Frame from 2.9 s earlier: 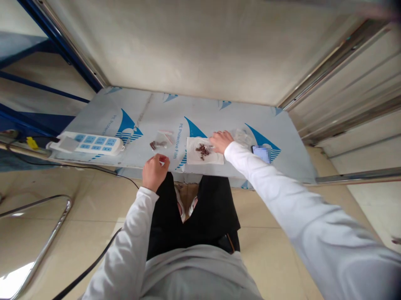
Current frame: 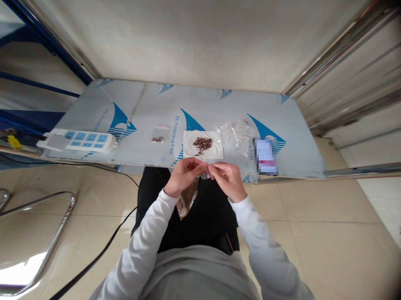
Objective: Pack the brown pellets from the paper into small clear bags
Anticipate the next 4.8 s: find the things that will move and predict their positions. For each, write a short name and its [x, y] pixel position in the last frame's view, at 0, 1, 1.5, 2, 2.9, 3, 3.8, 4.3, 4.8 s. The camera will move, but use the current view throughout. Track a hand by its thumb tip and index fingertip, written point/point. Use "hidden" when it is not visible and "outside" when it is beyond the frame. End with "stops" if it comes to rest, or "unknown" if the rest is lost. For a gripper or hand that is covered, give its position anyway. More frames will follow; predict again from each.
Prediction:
small clear zip bag: [205, 172] [210, 138] [200, 142] [199, 141] hidden hidden hidden hidden hidden
small clear zip bag: [159, 134] [159, 134] [159, 134] [159, 134] [157, 137] [157, 137] [194, 180] [204, 182] [213, 182]
left hand: [208, 164]/[204, 171] [173, 154]/[172, 164] [166, 155]/[165, 161] [164, 156]/[164, 161] [159, 138]/[154, 139] [158, 138]/[153, 138] [195, 172]/[195, 174] [203, 180]/[202, 184] [202, 177]/[204, 186]
right hand: [210, 165]/[210, 177] [214, 141]/[213, 135] [201, 135]/[202, 138] [204, 134]/[204, 138] [235, 137]/[250, 120] [235, 136]/[254, 120] [196, 185]/[192, 170] [210, 181]/[204, 182] [202, 207]/[206, 167]

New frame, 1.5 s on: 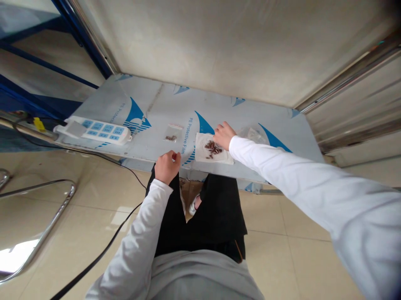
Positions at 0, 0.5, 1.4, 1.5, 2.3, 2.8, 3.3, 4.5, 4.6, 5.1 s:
small clear zip bag: [173, 133] [173, 133] [171, 135] [172, 136] [212, 182] [221, 185] [234, 186] [216, 145] [216, 145] [221, 142]
left hand: [179, 154]/[177, 160] [177, 155]/[176, 160] [172, 137]/[168, 137] [173, 136]/[168, 136] [213, 174]/[211, 176] [219, 183]/[217, 187] [221, 179]/[222, 188] [188, 173]/[189, 177] stops
right hand: [215, 139]/[215, 141] [218, 138]/[217, 142] [247, 144]/[264, 130] [249, 144]/[269, 129] [212, 187]/[210, 171] [227, 184]/[220, 185] [220, 209]/[225, 170] [221, 138]/[217, 136] [220, 135]/[218, 136] [224, 137]/[220, 134]

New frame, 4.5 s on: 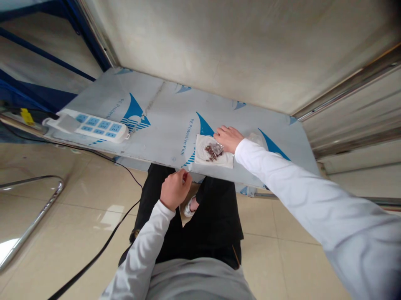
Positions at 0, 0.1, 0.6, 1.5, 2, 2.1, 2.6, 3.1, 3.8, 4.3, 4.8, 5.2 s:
small clear zip bag: [217, 148] [217, 149] [222, 145] [230, 137] [230, 137] [230, 137] [230, 137] [230, 137] [229, 136] [238, 121] [167, 127] [205, 161]
bunch of empty clear bags: [254, 138] [254, 138] [251, 141] [248, 144] [253, 128] [254, 124] [153, 130] [157, 124] stops
left hand: [188, 176]/[188, 180] [189, 176]/[189, 180] [191, 177]/[190, 182] [194, 179]/[193, 183] [192, 177]/[191, 182] [191, 175]/[191, 180] [145, 158]/[146, 158] [174, 140]/[168, 129] [172, 139]/[167, 127] [166, 138]/[161, 127] [143, 142]/[144, 137] [166, 142]/[164, 137]
right hand: [222, 142]/[218, 139] [222, 139]/[219, 139] [226, 141]/[221, 137] [241, 146]/[243, 139] unknown

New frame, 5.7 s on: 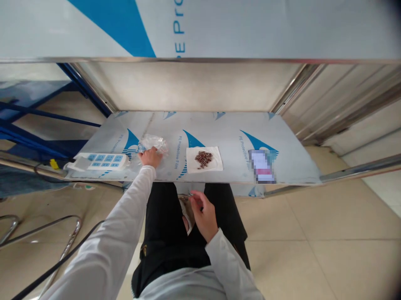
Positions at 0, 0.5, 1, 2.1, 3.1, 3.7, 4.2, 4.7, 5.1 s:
small clear zip bag: [186, 197] [185, 200] [194, 196] [204, 193] [194, 161] [199, 160] [191, 166] stops
left hand: [161, 154]/[157, 151] [162, 151]/[159, 151] [194, 196]/[194, 194] [215, 212]/[210, 186] [204, 163]/[195, 157] [206, 161]/[202, 159] [197, 165]/[193, 164] [202, 167]/[198, 164] [199, 166]/[196, 163]
right hand: [193, 198]/[191, 193] [190, 203]/[186, 200] [202, 196]/[197, 194] [208, 196]/[205, 197] [204, 150]/[203, 149] [206, 155]/[202, 154] [210, 163]/[205, 163] [197, 166]/[195, 164] [206, 159]/[204, 157]

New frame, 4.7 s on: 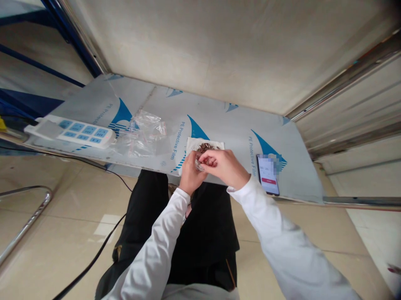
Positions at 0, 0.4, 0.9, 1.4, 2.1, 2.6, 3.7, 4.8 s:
small clear zip bag: [200, 164] [197, 162] [202, 164] [206, 163] [213, 165] [218, 174] [238, 151] [235, 148]
small clear zip bag: hidden hidden hidden hidden hidden hidden [168, 153] [187, 155]
left hand: [206, 165]/[203, 160] [202, 163]/[199, 159] [205, 165]/[202, 161] [210, 161]/[210, 157] [216, 159]/[215, 161] [223, 164]/[219, 167] [169, 149]/[172, 155] [192, 160]/[192, 136]
right hand: [202, 164]/[200, 161] [212, 156]/[209, 153] [207, 161]/[207, 161] [215, 165]/[216, 166] [218, 161]/[217, 160] [227, 163]/[226, 164] [244, 144]/[252, 143] [189, 167]/[189, 170]

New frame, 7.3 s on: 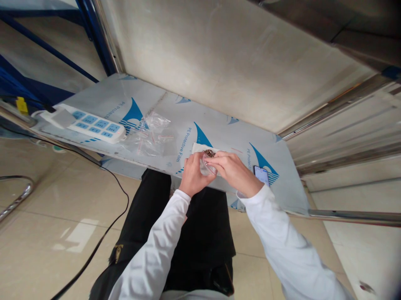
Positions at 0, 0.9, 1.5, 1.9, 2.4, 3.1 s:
small clear zip bag: [207, 165] [183, 159] [192, 162] [202, 166] [208, 169] [185, 160]
left hand: [211, 171]/[207, 158] [193, 156]/[182, 151] [201, 161]/[193, 155] [210, 168]/[205, 159] [215, 170]/[211, 164] [195, 158]/[185, 152]
right hand: [209, 162]/[205, 169] [210, 167]/[210, 164] [212, 163]/[208, 162] [204, 164]/[201, 163] [208, 164]/[207, 168] [207, 166]/[205, 163]

